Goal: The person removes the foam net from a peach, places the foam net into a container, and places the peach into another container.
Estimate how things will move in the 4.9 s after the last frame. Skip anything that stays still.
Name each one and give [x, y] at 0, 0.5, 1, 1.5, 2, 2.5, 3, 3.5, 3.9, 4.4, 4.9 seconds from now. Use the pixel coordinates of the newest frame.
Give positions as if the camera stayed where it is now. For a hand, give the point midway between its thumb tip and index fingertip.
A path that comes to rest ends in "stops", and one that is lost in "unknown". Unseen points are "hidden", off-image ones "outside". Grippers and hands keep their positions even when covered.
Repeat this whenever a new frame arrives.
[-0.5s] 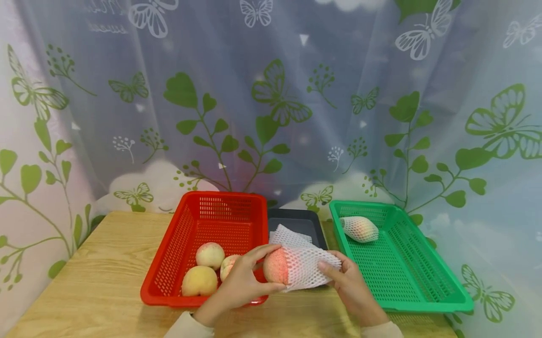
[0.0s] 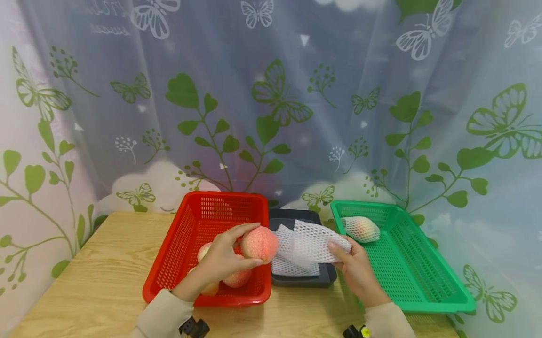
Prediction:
pink peach: [259, 245] [245, 225] [241, 227] [240, 241] [240, 245] stops
white foam net: [320, 243] [317, 220] [310, 208] [303, 218] [298, 227] stops
left hand: [263, 239] [249, 220] [244, 220] [244, 232] [245, 239] [245, 238] [243, 237] [239, 234] [238, 229] [243, 223] [270, 229]
right hand: [326, 236] [325, 216] [320, 207] [313, 218] [308, 228] [310, 227] [313, 224] [314, 223] [314, 218] [325, 208] [348, 204]

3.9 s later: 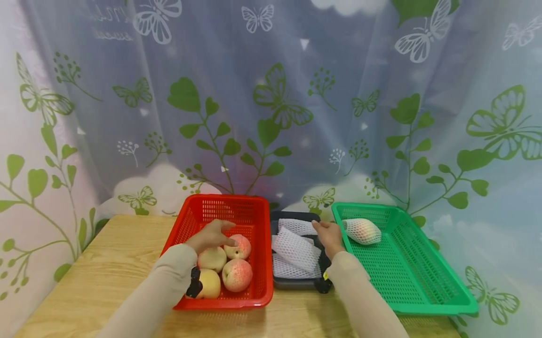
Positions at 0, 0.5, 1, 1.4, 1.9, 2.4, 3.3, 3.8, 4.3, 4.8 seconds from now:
left hand: [239, 231] [245, 226] [272, 232] [300, 247] [334, 275] [353, 284] [360, 287] stops
right hand: [315, 220] [326, 210] [349, 206] [364, 208] [374, 214] [367, 225] [359, 232] [361, 231] [361, 233] [357, 235]

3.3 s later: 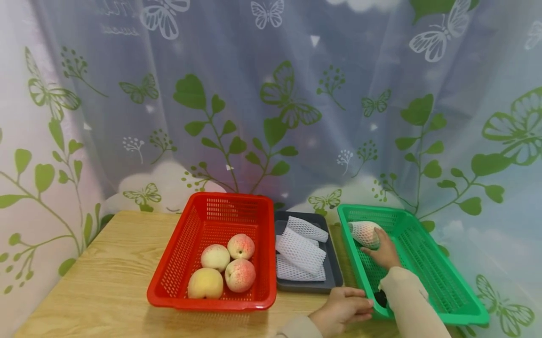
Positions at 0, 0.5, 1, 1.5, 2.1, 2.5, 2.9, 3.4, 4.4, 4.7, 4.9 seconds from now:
pale yellow peach: [368, 235] [367, 238] [367, 239] [366, 241] [369, 240] [374, 237] [375, 231] [371, 231] [333, 286] [327, 300] [324, 303]
white foam net: [365, 234] [365, 237] [364, 239] [363, 239] [365, 238] [370, 234] [371, 228] [366, 227] [329, 285] [322, 298] [319, 302]
left hand: [366, 292] [366, 292] [366, 291] [365, 291] [365, 290] [359, 289] [336, 277] [317, 260] [309, 276] [305, 286] [303, 290]
right hand: [364, 235] [367, 234] [367, 236] [362, 238] [364, 236] [369, 229] [370, 224] [366, 223] [330, 276] [323, 289] [319, 293]

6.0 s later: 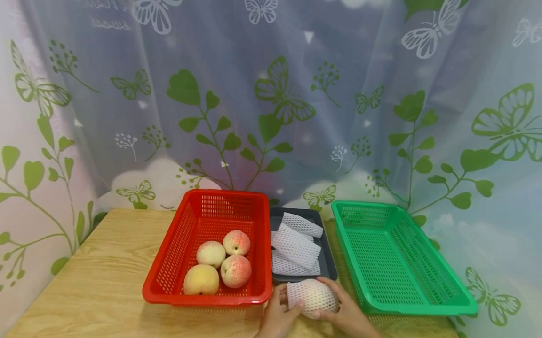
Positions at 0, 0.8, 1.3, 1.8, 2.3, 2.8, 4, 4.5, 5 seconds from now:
left hand: [296, 286] [296, 284] [304, 278] [296, 266] [269, 257] [262, 255] [318, 278] [315, 288] [312, 287]
right hand: [313, 288] [318, 284] [324, 276] [347, 268] [367, 269] [371, 269] [326, 282] [319, 289] [318, 288]

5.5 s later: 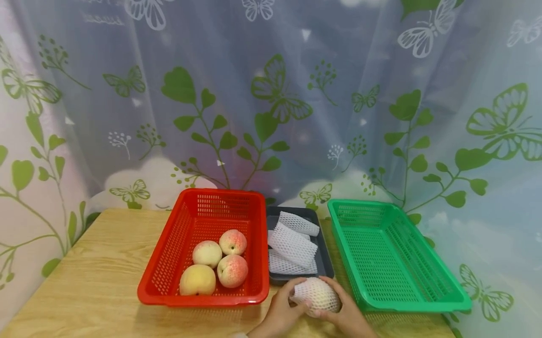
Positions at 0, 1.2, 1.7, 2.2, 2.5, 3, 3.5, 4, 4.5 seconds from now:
pale yellow peach: [319, 297] [326, 281] [329, 277] [322, 280] [320, 279] [315, 281] [308, 282] [302, 278] [287, 269]
white foam net: [316, 296] [321, 279] [325, 275] [318, 279] [318, 278] [317, 281] [315, 283] [314, 279] [320, 270]
left hand: [307, 285] [307, 265] [297, 261] [296, 266] [298, 269] [300, 272] [300, 276] [296, 271] [287, 261]
right hand: [315, 287] [325, 269] [328, 265] [321, 267] [320, 267] [320, 268] [320, 273] [319, 267] [323, 256]

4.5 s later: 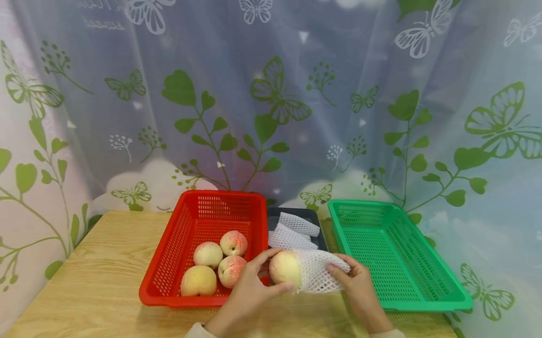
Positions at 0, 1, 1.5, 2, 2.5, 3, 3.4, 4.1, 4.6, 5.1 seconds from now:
pale yellow peach: [287, 269] [245, 263] [231, 260] [218, 233] [211, 214] [206, 215] [206, 219] [208, 232] [209, 233] hidden
white foam net: [320, 270] [291, 264] [290, 265] [291, 265] [291, 264] [292, 263] [293, 263] [293, 263] [293, 263] hidden
left hand: [287, 261] [245, 253] [232, 250] [222, 225] [214, 206] [209, 207] [208, 212] [211, 224] [212, 224] unknown
right hand: [323, 257] [299, 256] [299, 259] [299, 259] [301, 254] stops

